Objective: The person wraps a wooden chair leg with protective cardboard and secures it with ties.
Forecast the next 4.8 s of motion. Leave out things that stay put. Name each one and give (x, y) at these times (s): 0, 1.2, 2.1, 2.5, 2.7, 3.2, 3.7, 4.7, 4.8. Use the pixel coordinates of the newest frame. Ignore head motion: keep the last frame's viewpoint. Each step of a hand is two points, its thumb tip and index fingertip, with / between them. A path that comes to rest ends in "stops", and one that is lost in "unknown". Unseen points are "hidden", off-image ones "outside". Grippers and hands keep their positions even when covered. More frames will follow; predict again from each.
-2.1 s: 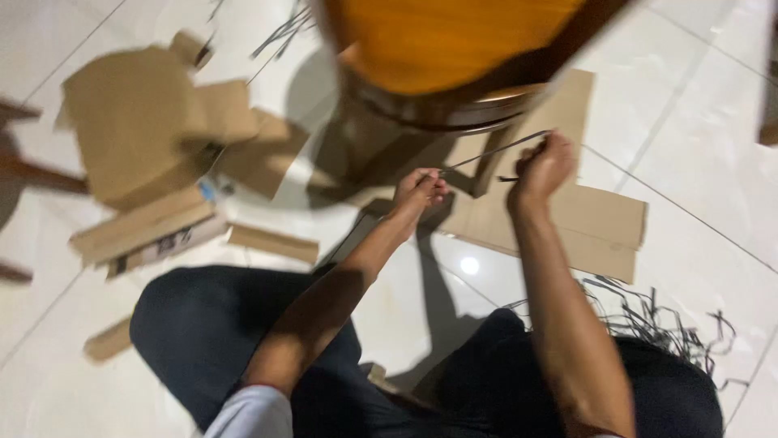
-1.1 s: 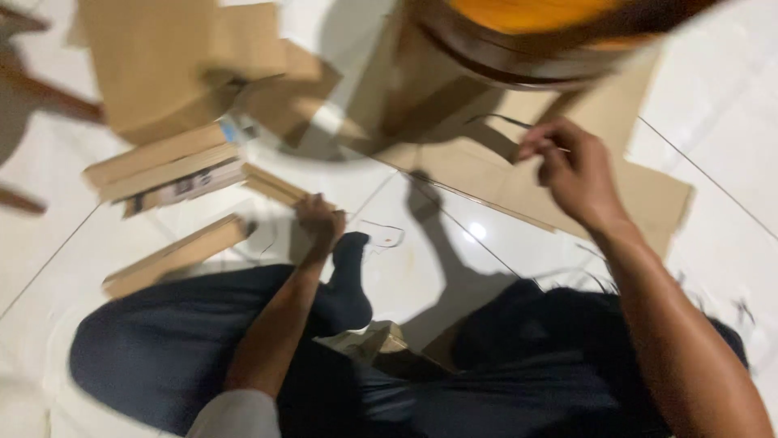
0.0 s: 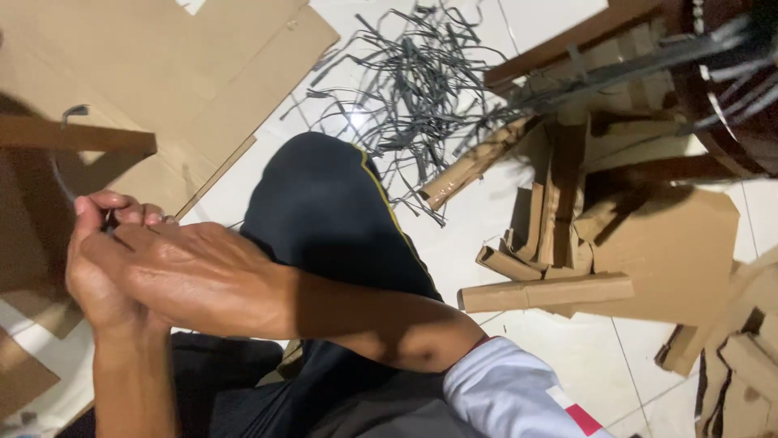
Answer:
black tie strip: (63, 180) (72, 290) (50, 167) (37, 229) (32, 203) (23, 147) (15, 102) hidden hidden
curled corrugated cardboard sheet with print: outside outside outside outside outside (82, 275) (16, 209) (47, 238) (31, 270)
wooden chair with round orange seat: (49, 134) (49, 134) (49, 134) (49, 134) (49, 134) (49, 134) (49, 134) outside outside
left hand: (84, 205)/(114, 208) (154, 294)/(161, 315) outside outside outside outside/(47, 197) (5, 280)/(17, 268) outside outside
right hand: (134, 267)/(123, 252) (42, 324)/(51, 337) (48, 166)/(67, 174) (57, 230)/(23, 242) (71, 308)/outside (122, 228)/(105, 188) (49, 180)/(34, 132) (63, 247)/(65, 190) (55, 285)/(65, 228)

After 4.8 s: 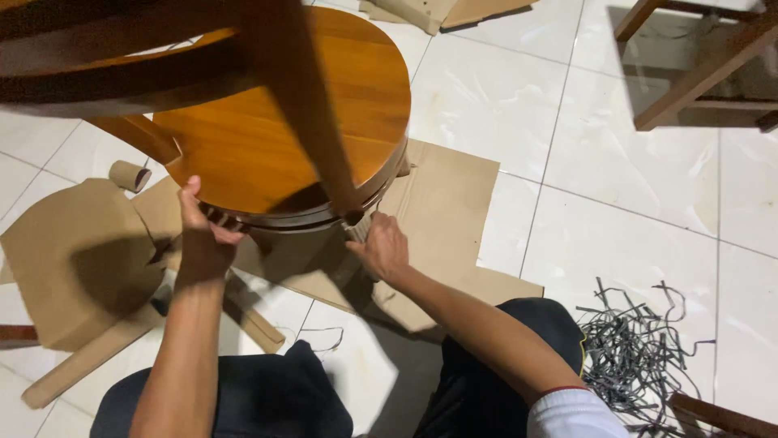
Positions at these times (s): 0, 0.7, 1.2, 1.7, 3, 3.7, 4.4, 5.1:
left hand: (194, 161)/(213, 181) (365, 230)/(346, 220) (351, 236)/(336, 221) (357, 235)/(326, 216) (362, 232)/(333, 215) (356, 238)/(352, 228) (366, 240)/(369, 236) (365, 236)/(358, 221)
right hand: (344, 245)/(373, 223) (372, 246)/(379, 219) (362, 233)/(372, 210) (370, 230)/(379, 223) (380, 213)/(379, 212) (359, 234)/(377, 212) (348, 230)/(370, 211) (350, 233)/(365, 215)

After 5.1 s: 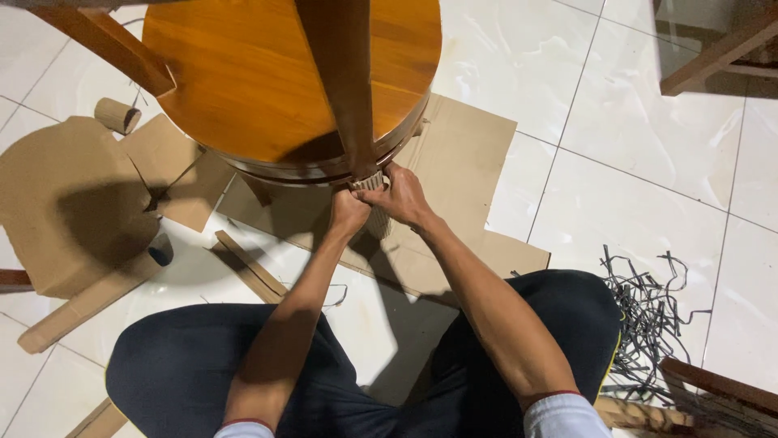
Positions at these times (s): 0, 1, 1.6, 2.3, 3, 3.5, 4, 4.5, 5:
curled corrugated cardboard sheet with print: (371, 192) (372, 195) (375, 206) (373, 199) (377, 198) (375, 206) (374, 210) (380, 210) (379, 205)
left hand: (370, 199)/(364, 183) (372, 196)/(374, 200) (364, 198)/(362, 195) (379, 192)/(371, 203) (384, 181)/(358, 167) (383, 192)/(367, 176) (371, 209)/(369, 193) (376, 209)/(358, 188) (385, 201)/(355, 173)
right hand: (359, 195)/(375, 176) (358, 200)/(370, 169) (352, 193)/(369, 175) (391, 172)/(384, 165) (394, 174)/(389, 162) (387, 185)/(381, 165) (365, 193)/(381, 166) (378, 185)/(395, 181) (384, 179)/(396, 175)

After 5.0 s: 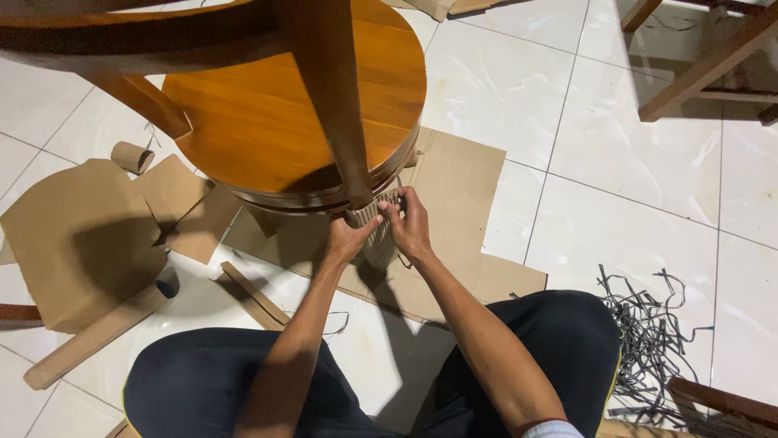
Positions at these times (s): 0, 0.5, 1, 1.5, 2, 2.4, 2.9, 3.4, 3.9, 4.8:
black tie strip: (405, 260) (405, 266) (408, 264) (411, 181) hidden hidden hidden (397, 271) (394, 271) (336, 217)
left hand: (382, 225)/(353, 198) (381, 216)/(368, 208) (365, 219)/(365, 216) (377, 219)/(365, 209) (374, 215)/(359, 208) (373, 217)/(364, 228) (368, 220)/(363, 224) (370, 231)/(371, 228) (351, 226)/(347, 223) (340, 213)/(326, 221)
right hand: (379, 203)/(390, 199) (382, 209)/(382, 195) (356, 215)/(374, 187) (385, 204)/(400, 194) (379, 214)/(379, 203) (353, 223)/(376, 204) (351, 224)/(375, 206) (354, 228)/(371, 207) (351, 229)/(364, 213) (370, 223)/(381, 207)

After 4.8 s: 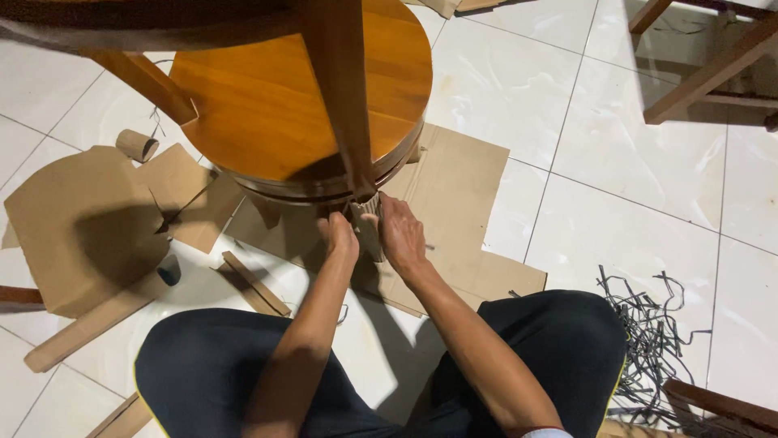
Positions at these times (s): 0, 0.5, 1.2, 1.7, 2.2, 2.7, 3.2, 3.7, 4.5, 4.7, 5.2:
black tie strip: (334, 212) (319, 211) (324, 200) hidden hidden hidden hidden (417, 210) (403, 185) (404, 188) (398, 193)
curled corrugated cardboard sheet with print: (368, 226) (367, 219) (367, 215) (374, 216) (377, 225) (380, 221) (381, 219) (372, 212) (372, 210) stops
left hand: (338, 208)/(324, 216) (335, 211)/(331, 210) (341, 202)/(330, 202) (369, 218)/(350, 199) (364, 223)/(356, 218) (387, 211)/(380, 198) (384, 212)/(380, 204) (381, 209)/(371, 212) (330, 219)/(345, 208) (327, 207)/(343, 198) (327, 181)/(342, 177)
right hand: (368, 218)/(379, 202) (388, 222)/(383, 217) (378, 223)/(376, 219) (375, 216)/(397, 185) (382, 214)/(395, 219) (387, 202)/(399, 201) (411, 198)/(409, 197) (365, 220)/(383, 191) (363, 207)/(376, 183) stops

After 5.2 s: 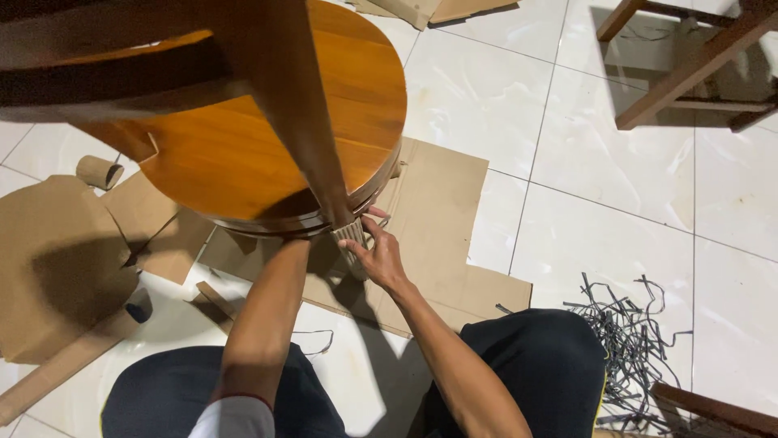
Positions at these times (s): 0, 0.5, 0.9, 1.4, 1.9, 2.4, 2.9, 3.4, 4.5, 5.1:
black tie strip: (383, 221) (384, 219) (385, 217) (386, 215) (385, 197) (377, 212) hidden hidden (390, 204) (376, 217)
left hand: (307, 213)/(324, 207) (320, 209)/(330, 205) (332, 217)/(336, 214) (337, 220)/(327, 219) (323, 223)/(334, 227) (311, 220)/(326, 228) (354, 211)/(347, 222) (337, 214)/(340, 228) (336, 212)/(322, 224) (348, 205)/(329, 219)
right hand: (341, 245)/(354, 220) (345, 244)/(362, 222) (351, 242)/(368, 218) (379, 232)/(386, 227) (346, 252)/(378, 221) (366, 256)/(373, 261) (372, 236)/(387, 229) (345, 249)/(367, 225) (368, 228)/(363, 222) (374, 223)/(375, 213)

